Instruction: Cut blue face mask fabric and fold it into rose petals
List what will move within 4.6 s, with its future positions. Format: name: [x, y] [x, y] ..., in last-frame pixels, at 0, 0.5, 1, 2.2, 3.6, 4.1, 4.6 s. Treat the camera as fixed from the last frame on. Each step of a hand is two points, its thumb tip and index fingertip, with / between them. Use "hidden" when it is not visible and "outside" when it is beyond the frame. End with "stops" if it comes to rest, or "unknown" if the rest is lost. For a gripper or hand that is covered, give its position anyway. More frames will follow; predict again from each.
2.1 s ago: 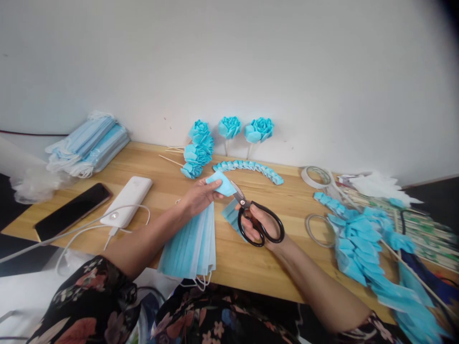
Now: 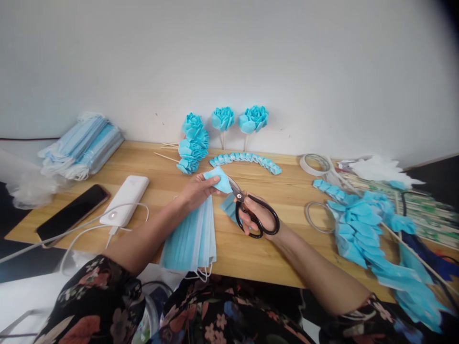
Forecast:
black-handled scissors: [251, 207] [248, 208] [249, 208] [250, 206] [255, 199] [256, 197] [260, 202]
folded blue-and-white mask fabric piece: [220, 180] [219, 180] [219, 180] [223, 183] [227, 189] [229, 193] [218, 177]
left hand: [223, 179]/[224, 181] [223, 179]/[222, 181] [222, 178]/[221, 180] [225, 183]/[225, 183] [229, 189]/[228, 191] [229, 193]/[228, 193] [217, 178]/[217, 177]
right hand: [244, 197]/[234, 203] [252, 200]/[231, 203] [249, 200]/[228, 186] [247, 198]/[230, 183] [238, 204]/[238, 185] [241, 202]/[240, 185] [256, 197]/[238, 193]

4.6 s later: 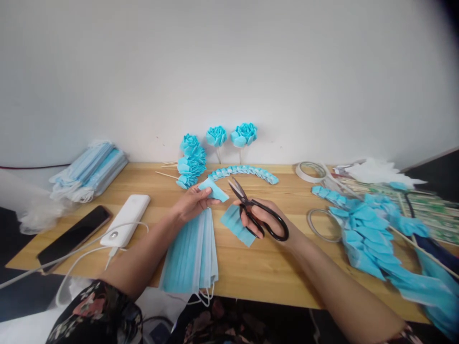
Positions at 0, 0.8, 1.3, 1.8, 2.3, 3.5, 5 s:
black-handled scissors: [255, 210] [255, 216] [255, 217] [250, 221] [248, 219] stops
folded blue-and-white mask fabric piece: [214, 189] [212, 192] [212, 192] [210, 193] [214, 195] [218, 195] [220, 199]
left hand: [213, 190]/[214, 189] [211, 193]/[213, 193] [211, 192]/[214, 192] [212, 193]/[215, 195] [214, 195]/[218, 196] [219, 197]/[227, 196] [223, 201]/[222, 201]
right hand: [250, 206]/[234, 203] [249, 216]/[234, 215] [247, 217]/[233, 216] [244, 224]/[231, 224] [242, 219]/[230, 218] [244, 209]/[229, 214] [248, 211]/[229, 196]

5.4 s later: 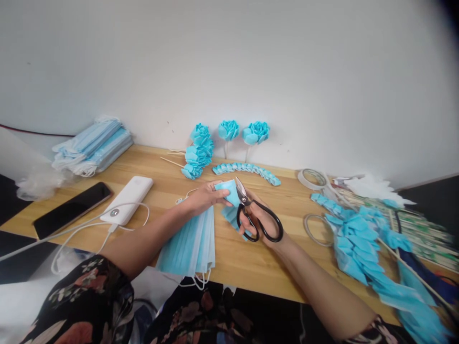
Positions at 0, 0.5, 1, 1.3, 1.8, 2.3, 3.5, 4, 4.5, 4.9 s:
black-handled scissors: [253, 210] [253, 210] [276, 194] [254, 189] [253, 194] [253, 196] [257, 195] [249, 199] [250, 197] [252, 199]
folded blue-and-white mask fabric piece: [229, 190] [229, 190] [224, 186] [227, 188] [230, 190] [230, 195] [228, 185] [227, 188] [227, 189] [222, 182]
left hand: [231, 193]/[231, 192] [230, 191]/[230, 191] [224, 184]/[227, 184] [227, 188]/[231, 186] [228, 192]/[231, 186] [227, 192]/[231, 194] [225, 184]/[228, 184] [228, 185]/[232, 186] [228, 185]/[232, 186] [219, 178]/[223, 179]
right hand: [251, 202]/[236, 186] [248, 203]/[235, 188] [273, 186]/[253, 176] [239, 191]/[237, 174] [240, 196]/[236, 181] [239, 198]/[236, 181] [243, 192]/[244, 179] [236, 198]/[233, 184] [237, 195]/[237, 181] [239, 196]/[236, 191]

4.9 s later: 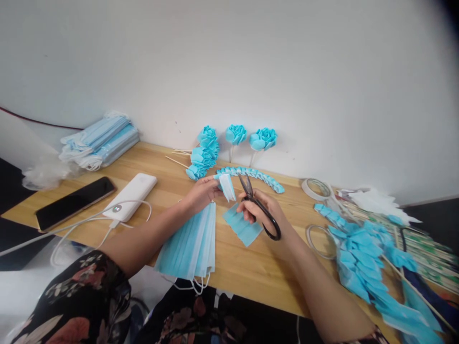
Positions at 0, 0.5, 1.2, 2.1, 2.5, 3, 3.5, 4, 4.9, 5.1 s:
right hand: [243, 201]/[240, 196] [235, 210]/[234, 208] [235, 205]/[234, 204] [238, 203]/[236, 211] [238, 202]/[235, 208] [243, 201]/[233, 206] [242, 203]/[238, 205] [242, 199]/[237, 199] [253, 191]/[242, 198] [267, 187]/[247, 192]

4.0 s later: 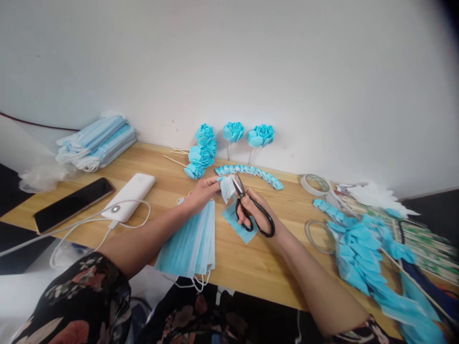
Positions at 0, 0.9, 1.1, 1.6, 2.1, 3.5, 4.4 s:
black-handled scissors: [249, 205] [258, 200] [262, 197] [268, 194] [275, 211] [282, 213] [282, 213]
folded blue-and-white mask fabric piece: [227, 188] [227, 187] [227, 187] [225, 185] [226, 186] [232, 197] [230, 189]
right hand: [241, 196]/[235, 197] [251, 188]/[241, 195] [265, 183]/[246, 190] [260, 183]/[251, 181] [274, 211]/[271, 198] [230, 196]/[236, 173] [237, 189]/[236, 174]

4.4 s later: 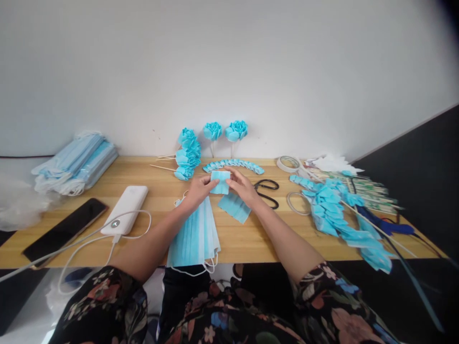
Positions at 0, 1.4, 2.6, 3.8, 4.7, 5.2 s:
folded blue-and-white mask fabric piece: [220, 182] [221, 181] [222, 180] [213, 175] [212, 179] [215, 179]
white-backed mask fabric square: hidden hidden hidden [239, 168] [237, 169] [228, 189]
left hand: [223, 179]/[220, 182] [220, 178]/[212, 186] [219, 177]/[214, 184] [211, 174]/[211, 174] [212, 176]/[210, 170] [217, 180]/[217, 176]
right hand: [226, 180]/[223, 168] [229, 180]/[227, 166] [229, 181]/[224, 181] [243, 168]/[242, 169] [240, 169]/[239, 168] [231, 186]/[226, 180]

